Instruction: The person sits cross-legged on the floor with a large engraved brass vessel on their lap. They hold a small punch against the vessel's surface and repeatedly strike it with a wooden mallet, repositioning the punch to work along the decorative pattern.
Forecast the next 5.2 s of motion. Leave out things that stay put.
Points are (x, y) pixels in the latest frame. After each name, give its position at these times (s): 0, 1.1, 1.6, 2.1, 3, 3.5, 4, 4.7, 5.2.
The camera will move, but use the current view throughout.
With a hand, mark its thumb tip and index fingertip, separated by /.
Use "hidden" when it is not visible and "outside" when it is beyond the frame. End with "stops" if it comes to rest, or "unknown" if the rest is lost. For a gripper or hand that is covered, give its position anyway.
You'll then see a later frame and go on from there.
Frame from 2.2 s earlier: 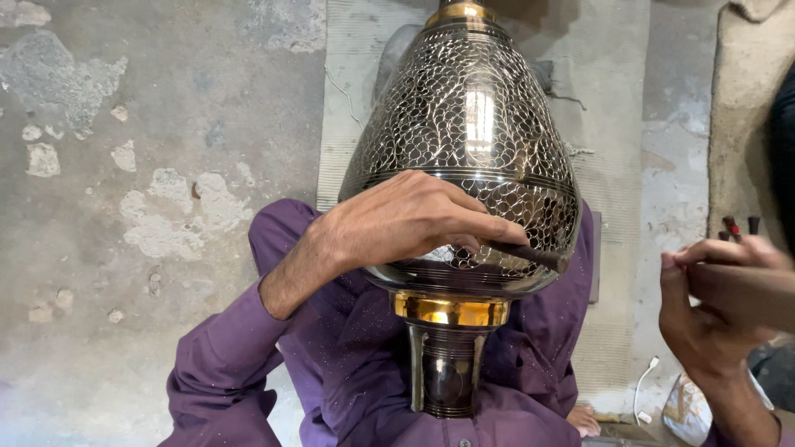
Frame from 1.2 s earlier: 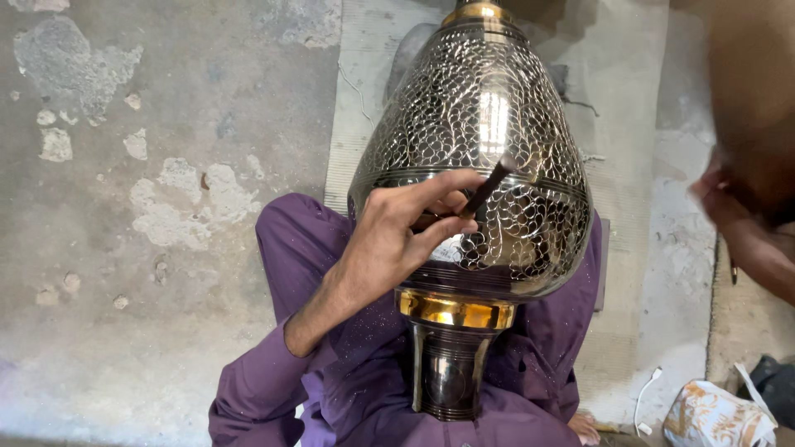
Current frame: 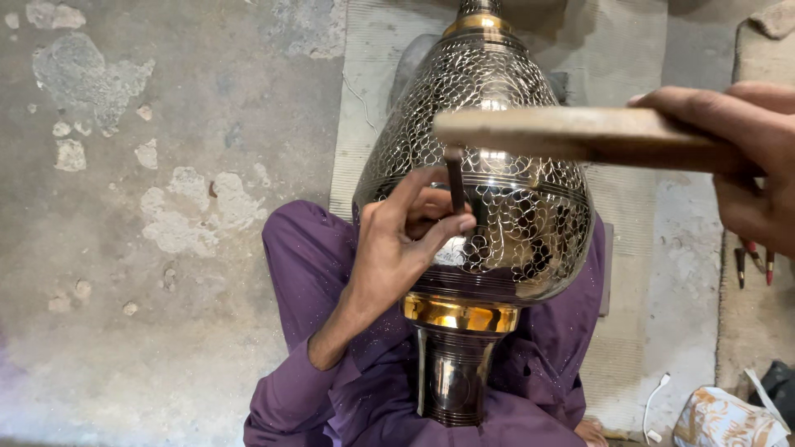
small dark metal punch: (456, 184) (506, 200) (538, 235) (543, 246) (541, 281) (540, 239) (525, 214) (491, 207) (459, 173)
flat wooden mallet stick: (596, 137) (585, 160) (632, 232) (666, 264) (634, 316) (670, 256) (661, 211) (626, 206) (580, 165)
left hand: (467, 220)/(457, 176) (486, 225)/(504, 178) (495, 248)/(538, 221) (495, 252)/(546, 236) (489, 251)/(543, 259) (488, 251)/(533, 227) (488, 240)/(522, 198) (471, 241)/(490, 194) (476, 211)/(461, 164)
right hand: (702, 167)/(647, 99) (686, 198)/(662, 135) (685, 259)/(709, 232) (674, 297)/(706, 283) (675, 319)/(690, 317) (699, 273)/(716, 269) (696, 249)/(707, 234) (690, 235)/(689, 191) (673, 208)/(633, 145)

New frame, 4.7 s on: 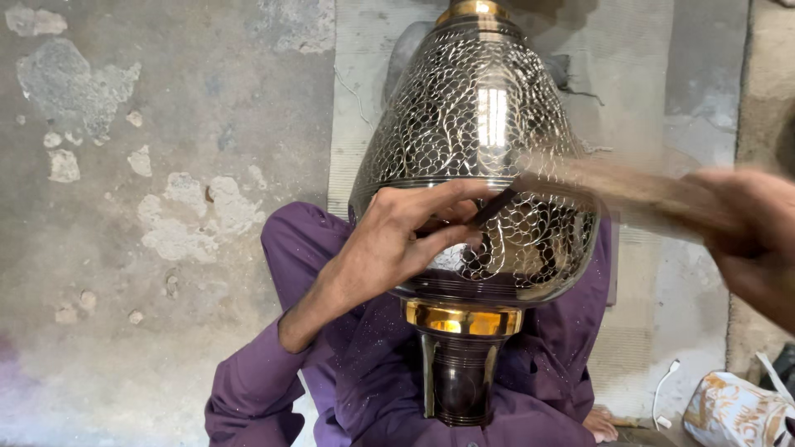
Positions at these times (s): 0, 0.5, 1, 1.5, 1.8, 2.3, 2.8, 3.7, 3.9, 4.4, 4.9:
small dark metal punch: (493, 206) (458, 171) (456, 175) (511, 185) (539, 205) (555, 258) (555, 221) (555, 252) (552, 245) (535, 226) (482, 177)
flat wooden mallet stick: (634, 196) (585, 155) (547, 86) (670, 94) (776, 176) (718, 309) (678, 253) (739, 320) (760, 304) (767, 272) (645, 186)
left hand: (474, 241)/(491, 193) (477, 211)/(460, 162) (474, 211)/(456, 166) (492, 224)/(510, 170) (503, 234)/(538, 190) (503, 256)/(557, 247) (503, 236)/(558, 205) (499, 249)/(555, 235) (498, 247)/(551, 231) (489, 242)/(534, 213) (484, 219)/(483, 166)
right hand: (702, 224)/(700, 179) (684, 198)/(641, 133) (696, 115)/(623, 52) (697, 195)/(682, 119) (696, 240)/(717, 204) (669, 293)/(688, 282) (637, 305)/(691, 277) (665, 296)/(717, 269) (677, 285)/(715, 253) (693, 265)/(720, 247) (671, 250)/(696, 184)

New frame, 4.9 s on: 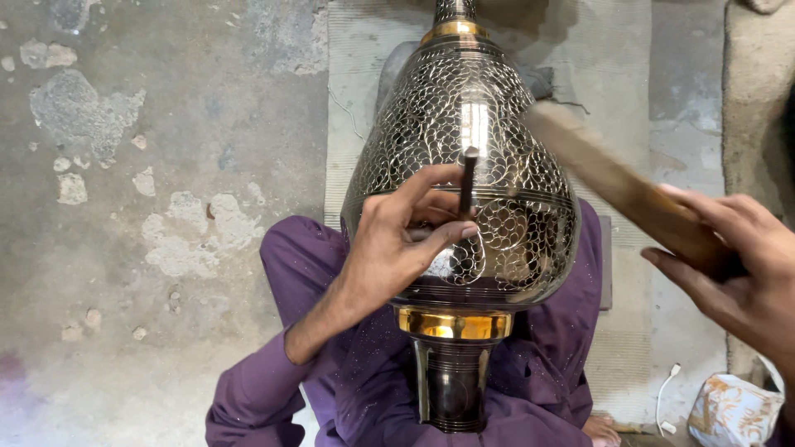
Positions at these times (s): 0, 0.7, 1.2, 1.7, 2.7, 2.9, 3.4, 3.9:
small dark metal punch: (467, 186) (450, 187) (456, 184) (464, 180) (530, 254) (530, 288) (534, 242) (535, 267)
flat wooden mallet stick: (627, 190) (585, 66) (601, 86) (590, 111) (733, 321) (680, 394) (580, 268) (718, 333)
left hand: (470, 226)/(467, 175) (465, 225)/(451, 175) (466, 221)/(455, 173) (470, 224)/(463, 175) (488, 258)/(539, 242) (478, 253)/(534, 267) (482, 251)/(533, 225) (487, 261)/(544, 252)
right hand: (657, 251)/(674, 186) (695, 142)/(647, 65) (711, 146)/(668, 56) (692, 174)/(651, 86) (649, 302)/(699, 271) (631, 311)/(643, 299) (601, 316)/(625, 269) (639, 306)/(715, 291)

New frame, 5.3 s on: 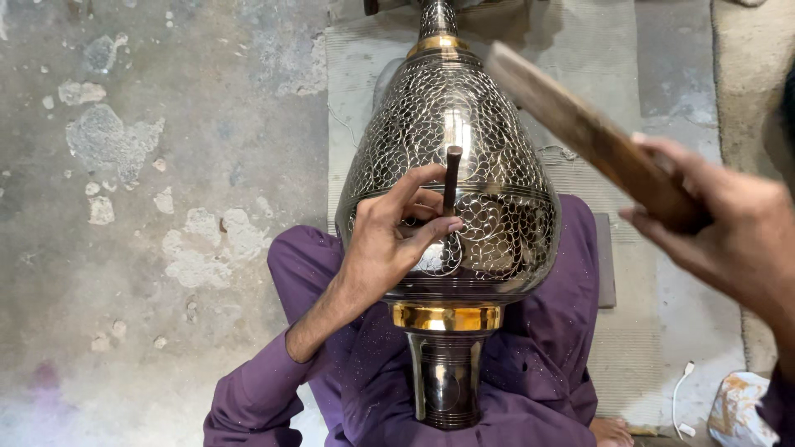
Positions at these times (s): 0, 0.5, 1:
flat wooden mallet stick: (594, 137) (559, 105) (599, 81)
right hand: (631, 216)/(644, 144) (634, 179)/(599, 98) (646, 171)/(643, 85)

